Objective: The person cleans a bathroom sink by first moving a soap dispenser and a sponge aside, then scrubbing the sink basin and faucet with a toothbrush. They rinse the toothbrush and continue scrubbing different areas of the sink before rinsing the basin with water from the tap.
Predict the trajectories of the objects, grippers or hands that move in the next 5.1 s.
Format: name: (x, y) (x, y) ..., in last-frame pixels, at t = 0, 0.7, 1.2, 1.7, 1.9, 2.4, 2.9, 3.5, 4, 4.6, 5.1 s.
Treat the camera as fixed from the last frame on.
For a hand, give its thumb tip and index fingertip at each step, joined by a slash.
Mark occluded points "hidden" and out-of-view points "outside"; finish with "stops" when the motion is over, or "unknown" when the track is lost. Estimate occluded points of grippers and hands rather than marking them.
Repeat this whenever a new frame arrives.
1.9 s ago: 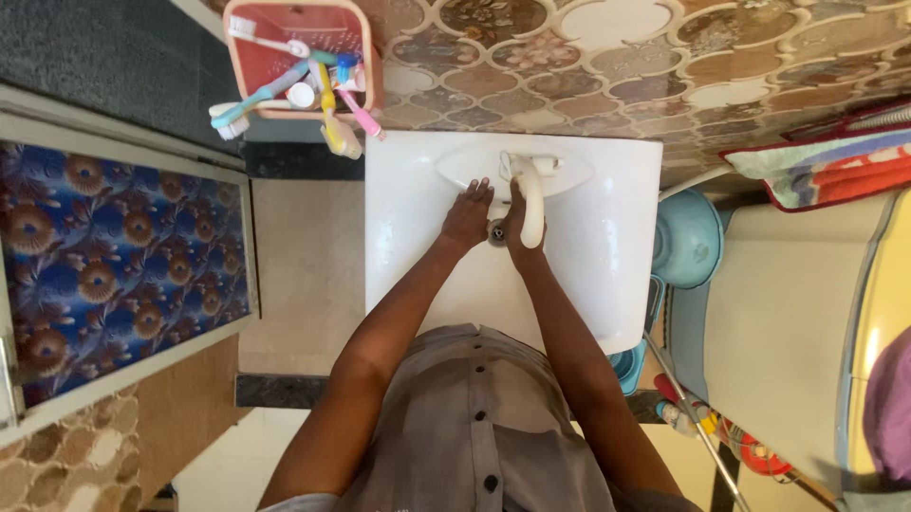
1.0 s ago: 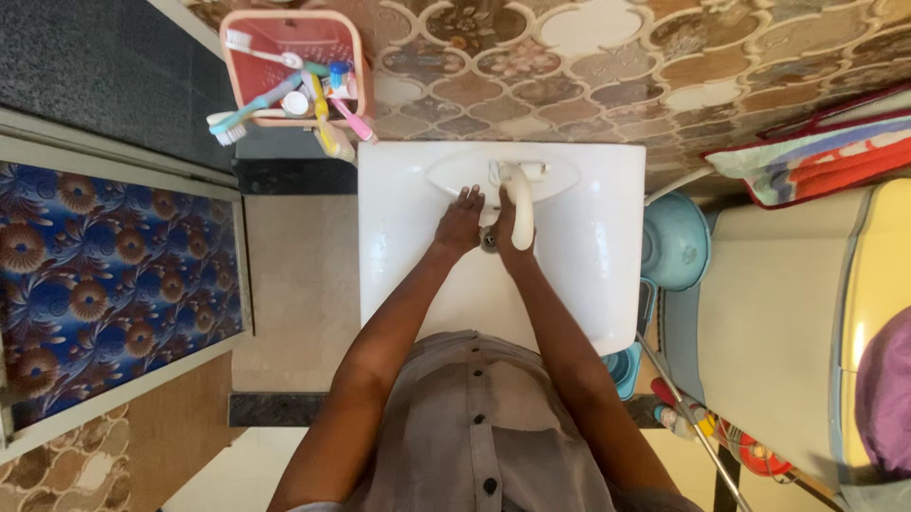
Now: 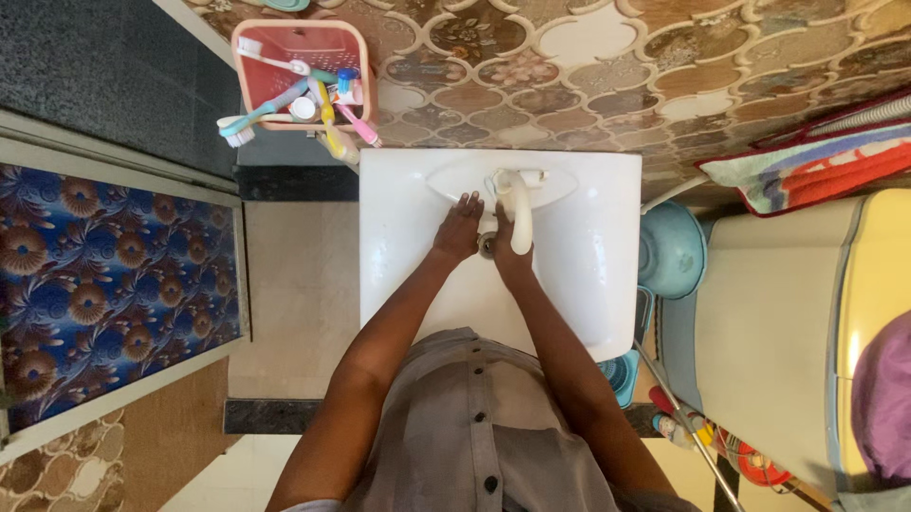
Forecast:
white and green toothbrush: (497, 198) (507, 221) (509, 216) (506, 208) (501, 213) (498, 191) (499, 186) (497, 192) (506, 199) (518, 207) hidden
right hand: (498, 231)/(500, 206) (505, 224)/(510, 221) (507, 225)/(508, 235) (505, 226)/(511, 208) (504, 237)/(506, 217) (496, 208)/(505, 212) (498, 205)/(502, 206) (494, 216)/(506, 203) (525, 242)/(528, 233) (520, 222)/(522, 226) (530, 237)/(533, 212)

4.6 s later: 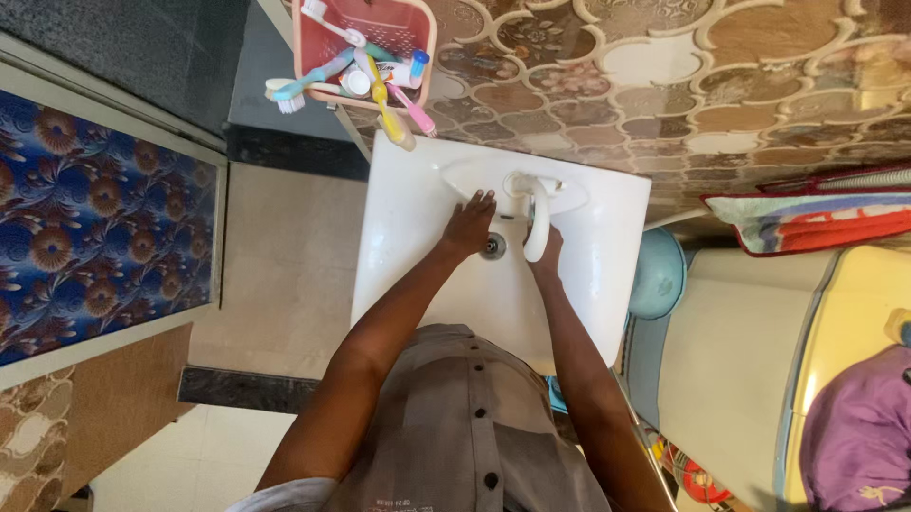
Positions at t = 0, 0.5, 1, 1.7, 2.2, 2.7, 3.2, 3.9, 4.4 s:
white and green toothbrush: (531, 210) hidden hidden (514, 233) (517, 223) (522, 211) (522, 214) (566, 210) (541, 227)
right hand: (531, 225)/(533, 230) (539, 241)/(544, 217) (536, 244)/(538, 234) (517, 244)/(518, 246) (517, 241)/(517, 243) (521, 222)/(521, 225) (515, 226)/(517, 227) (564, 217)/(556, 228) (539, 242)/(539, 241)

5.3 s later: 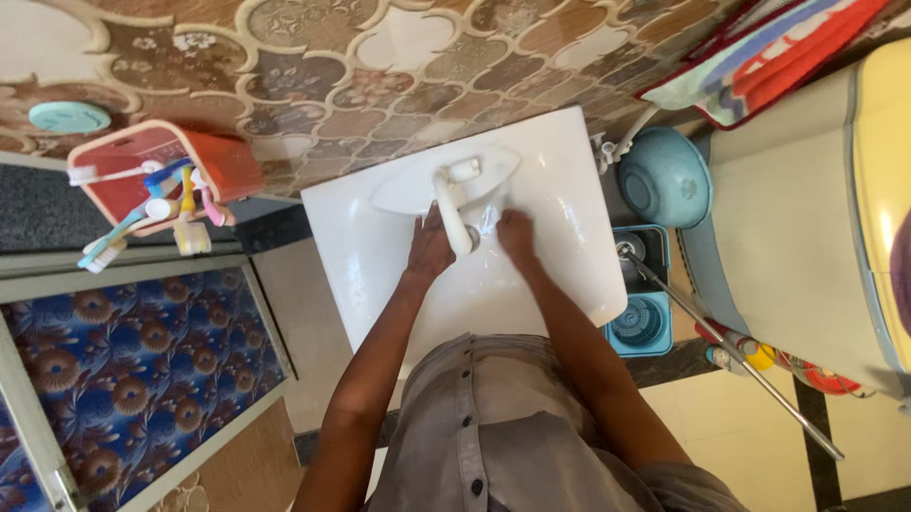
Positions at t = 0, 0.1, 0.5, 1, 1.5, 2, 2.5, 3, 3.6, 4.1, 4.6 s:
white and green toothbrush: (503, 203) (472, 229) (525, 183) (510, 185) (492, 180) (505, 165) (499, 169) (511, 192) (514, 185) (507, 197) (488, 220)
right hand: (497, 210)/(501, 217) (472, 232)/(475, 236) (528, 196)/(524, 213) (512, 210)/(507, 179) (499, 207)/(491, 171) (515, 187)/(505, 159) (508, 190)/(496, 163) (509, 212)/(501, 181) (517, 203)/(515, 179) (507, 217)/(503, 196) (493, 235)/(482, 208)

